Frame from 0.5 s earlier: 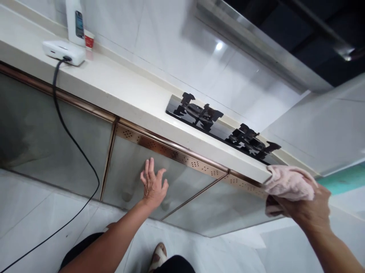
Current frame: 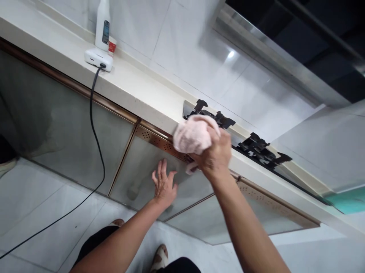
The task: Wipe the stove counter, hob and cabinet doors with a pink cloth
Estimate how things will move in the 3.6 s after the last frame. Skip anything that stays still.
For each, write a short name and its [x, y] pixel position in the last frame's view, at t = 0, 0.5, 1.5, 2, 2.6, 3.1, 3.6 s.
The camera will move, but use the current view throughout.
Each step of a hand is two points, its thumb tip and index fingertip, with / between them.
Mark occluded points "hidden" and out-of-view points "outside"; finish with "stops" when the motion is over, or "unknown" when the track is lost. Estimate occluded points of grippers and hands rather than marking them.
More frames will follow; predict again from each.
pink cloth: [223, 154] [138, 105] [193, 188] [186, 189] [175, 208] [177, 215] [174, 224]

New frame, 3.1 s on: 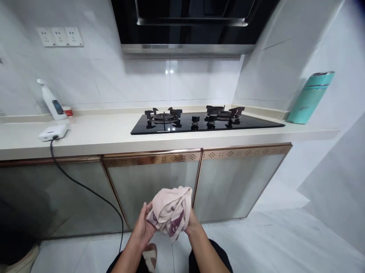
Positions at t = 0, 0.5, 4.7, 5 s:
pink cloth: [171, 210] [174, 218] [236, 137] [195, 139]
left hand: [150, 202]/[156, 201] [160, 214]/[159, 215] [139, 130]/[138, 131] [138, 130]/[137, 130]
right hand: [181, 193]/[167, 195] [186, 194]/[170, 196] [224, 124]/[226, 120] [182, 126]/[187, 125]

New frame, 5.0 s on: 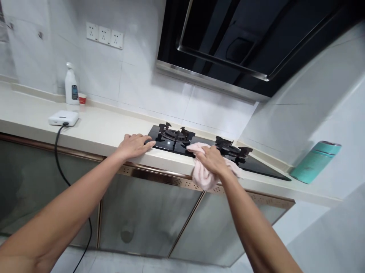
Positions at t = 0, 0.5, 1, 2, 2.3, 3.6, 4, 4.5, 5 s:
pink cloth: [205, 168] [167, 155] [169, 154] [169, 154] [169, 154] [169, 154] [169, 154] [169, 154] [160, 153]
left hand: [155, 142]/[151, 141] [154, 138]/[150, 131] [156, 140]/[150, 134] [155, 140]/[149, 135] [155, 139]/[149, 135] [156, 140]/[150, 135] [156, 141]/[150, 135] [156, 140]/[150, 135] [148, 133]/[145, 128]
right hand: [197, 151]/[200, 150] [157, 133]/[156, 128] [228, 154]/[230, 143] [220, 149]/[224, 150] [223, 151]/[225, 147] [221, 151]/[223, 148] [219, 150]/[224, 150] [223, 147]/[229, 146] [141, 151]/[146, 137]

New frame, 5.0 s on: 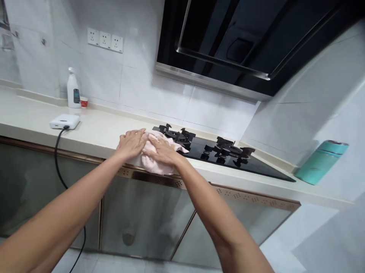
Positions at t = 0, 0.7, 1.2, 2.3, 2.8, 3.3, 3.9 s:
pink cloth: [160, 155] [272, 175] [227, 170] [175, 164] [143, 141] [111, 137] [136, 151]
left hand: [147, 135]/[145, 130] [151, 139]/[147, 138] [151, 138]/[147, 137] [197, 164]/[187, 156] [147, 136]/[142, 131] [118, 134]/[115, 129] [145, 142]/[139, 139]
right hand: [141, 153]/[146, 138] [265, 169]/[266, 172] [214, 160]/[214, 160] [209, 162]/[208, 161] [214, 164]/[211, 162] [212, 161]/[209, 161] [209, 160]/[208, 159]

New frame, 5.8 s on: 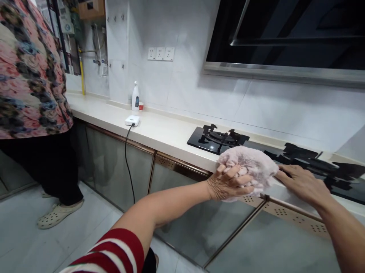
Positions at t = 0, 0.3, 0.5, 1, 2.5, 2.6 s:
pink cloth: [246, 171] [230, 186] [190, 179] [159, 167] [175, 193] [178, 195]
left hand: [244, 192]/[252, 191] [217, 196]/[222, 201] [187, 185]/[189, 187] [163, 171]/[160, 163] [179, 194]/[173, 186] [179, 194]/[174, 186]

